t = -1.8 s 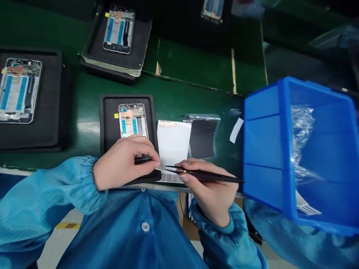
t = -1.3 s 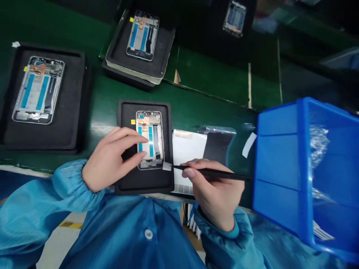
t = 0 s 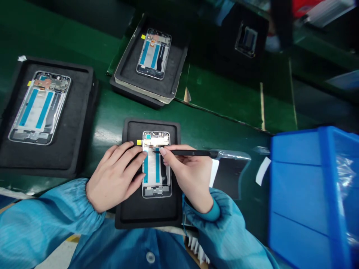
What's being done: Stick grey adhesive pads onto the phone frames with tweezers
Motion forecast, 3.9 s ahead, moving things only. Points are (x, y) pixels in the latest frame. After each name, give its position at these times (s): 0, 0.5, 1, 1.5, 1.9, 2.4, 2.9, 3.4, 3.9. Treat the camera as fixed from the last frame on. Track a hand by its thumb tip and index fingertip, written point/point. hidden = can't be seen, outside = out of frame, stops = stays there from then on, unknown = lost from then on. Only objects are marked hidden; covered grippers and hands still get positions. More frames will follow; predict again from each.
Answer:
black tweezers: (183, 152) (183, 153) (182, 153) (211, 179) (212, 214) (243, 249) (269, 246) (307, 260) (338, 252)
black tray with phone frame: (150, 172) (150, 172) (150, 172) (150, 172) (150, 175) (70, 139) (56, 125) (51, 117) (51, 117)
black tray with phone frame: hidden (264, 25) (264, 25) (264, 25) (264, 25) (264, 25) (264, 25) (276, 16) hidden
left hand: (142, 172)/(146, 154) (142, 172)/(146, 154) (146, 172)/(151, 151) (146, 175)/(154, 155) (121, 170)/(117, 154) (6, 140)/outside (77, 83)/(60, 51) (253, 81)/(253, 67) unknown
right hand: (160, 148)/(164, 149) (160, 148)/(164, 148) (160, 149)/(163, 149) (179, 170)/(183, 167) (186, 204)/(187, 201) (210, 248)/(206, 232) (248, 241)/(239, 230) (295, 255)/(270, 238) (323, 243)/(301, 228)

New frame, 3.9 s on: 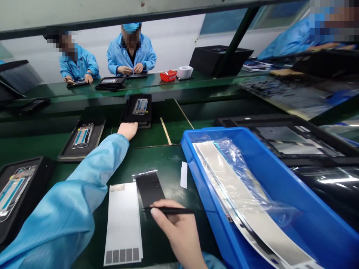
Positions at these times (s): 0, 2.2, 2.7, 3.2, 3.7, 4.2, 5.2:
black tweezers: (168, 211) hidden outside (155, 260) (157, 260) (156, 258) (98, 248)
black tray with phone frame: hidden (85, 242) (70, 232) (64, 231) stops
small grey adhesive pad: hidden hidden hidden (133, 250) (133, 250) (133, 250) (70, 250)
right hand: (152, 207)/(153, 204) outside outside (138, 255)/(137, 248) (142, 256)/(141, 252) (141, 255)/(140, 252) (83, 250)/(90, 242)

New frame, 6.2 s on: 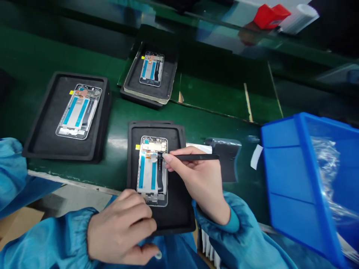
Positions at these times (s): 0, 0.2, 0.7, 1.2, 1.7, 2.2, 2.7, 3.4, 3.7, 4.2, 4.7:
black tweezers: (190, 157) (186, 154) (186, 155) (183, 155) (184, 156) (184, 156) (184, 155) (183, 156) (183, 156) (195, 160) (217, 178)
left hand: (155, 227)/(154, 220) (142, 194)/(147, 181) (161, 203)/(157, 192) (142, 172)/(143, 165) (142, 172)/(142, 166) (142, 172)/(143, 165) (142, 172)/(143, 165) (142, 172)/(143, 164) (145, 173)/(148, 157) (150, 175)/(154, 158) (137, 171)/(136, 158)
right hand: (163, 155)/(169, 155) (162, 152)/(169, 153) (161, 154)/(166, 155) (159, 154)/(164, 155) (159, 155)/(165, 156) (159, 155)/(165, 156) (159, 155)/(165, 156) (159, 154)/(165, 156) (159, 156)/(164, 156) (167, 158)/(173, 157) (187, 169)/(194, 167)

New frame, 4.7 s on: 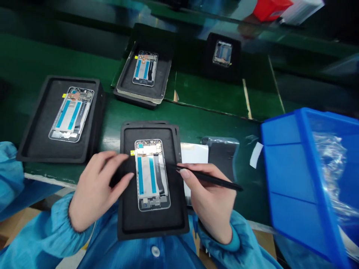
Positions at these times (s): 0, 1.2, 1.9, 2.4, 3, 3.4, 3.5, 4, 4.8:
black tweezers: (208, 178) (266, 211) (245, 208) (251, 216) (234, 220) (235, 220) (234, 220) (274, 239) (218, 208)
black tray with phone frame: (151, 179) (66, 114) (63, 111) (66, 110) stops
small grey adhesive pad: hidden (202, 205) (202, 205) (202, 205) (202, 205) (202, 205) (202, 205) (219, 217) (173, 197)
left hand: (129, 172)/(128, 159) (47, 99)/(32, 101) (43, 96)/(31, 88) (213, 194)/(208, 196) (199, 191)/(201, 185) (199, 192)/(201, 185) (199, 192)/(201, 185) (214, 195)/(212, 191) (164, 190)/(165, 190)
right hand: (179, 169)/(185, 167) (247, 199)/(248, 196) (226, 199)/(223, 194) (221, 203)/(225, 200) (211, 211)/(217, 209) (211, 212)/(217, 210) (210, 211)/(217, 210) (234, 221)/(248, 225) (187, 201)/(196, 200)

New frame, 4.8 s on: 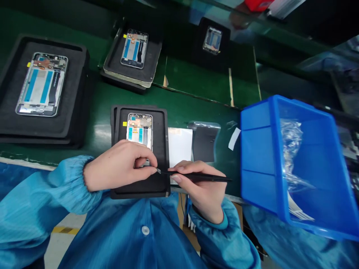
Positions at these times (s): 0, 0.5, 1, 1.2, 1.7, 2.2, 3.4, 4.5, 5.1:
black tweezers: (196, 176) (169, 133) (164, 128) (164, 128) (164, 129) (164, 129) (223, 170) (273, 163) (257, 149)
small grey adhesive pad: (159, 171) (138, 134) (137, 131) (137, 131) (138, 131) (139, 131) hidden hidden hidden
left hand: (150, 166)/(151, 166) (139, 167)/(137, 164) (134, 151)/(131, 138) (133, 151)/(132, 139) (132, 151)/(132, 138) (136, 148)/(136, 132) (139, 148)/(140, 132) (213, 133)/(214, 121) (219, 132)/(215, 131)
right hand: (171, 173)/(179, 172) (148, 131)/(152, 132) (144, 128)/(148, 128) (144, 128)/(148, 128) (144, 129)/(148, 129) (144, 129)/(147, 129) (200, 163)/(203, 162) (253, 152)/(256, 151) (242, 142)/(244, 139)

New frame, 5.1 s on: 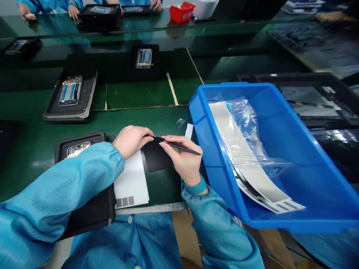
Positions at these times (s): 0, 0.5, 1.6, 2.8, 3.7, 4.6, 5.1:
black tweezers: (177, 146) (176, 145) (85, 141) (85, 141) (112, 152) hidden hidden
black tray with phone frame: (85, 179) (85, 179) (85, 179) (85, 179) (76, 176) (27, 171) (17, 160)
left hand: (151, 137)/(152, 137) (152, 139)/(153, 139) (69, 163)/(71, 155) (70, 163)/(73, 154) (62, 165)/(63, 157) outside (83, 147)/(86, 140)
right hand: (162, 142)/(165, 139) (161, 142)/(164, 139) (71, 148)/(79, 148) (68, 149)/(81, 148) (98, 154)/(105, 152) unknown

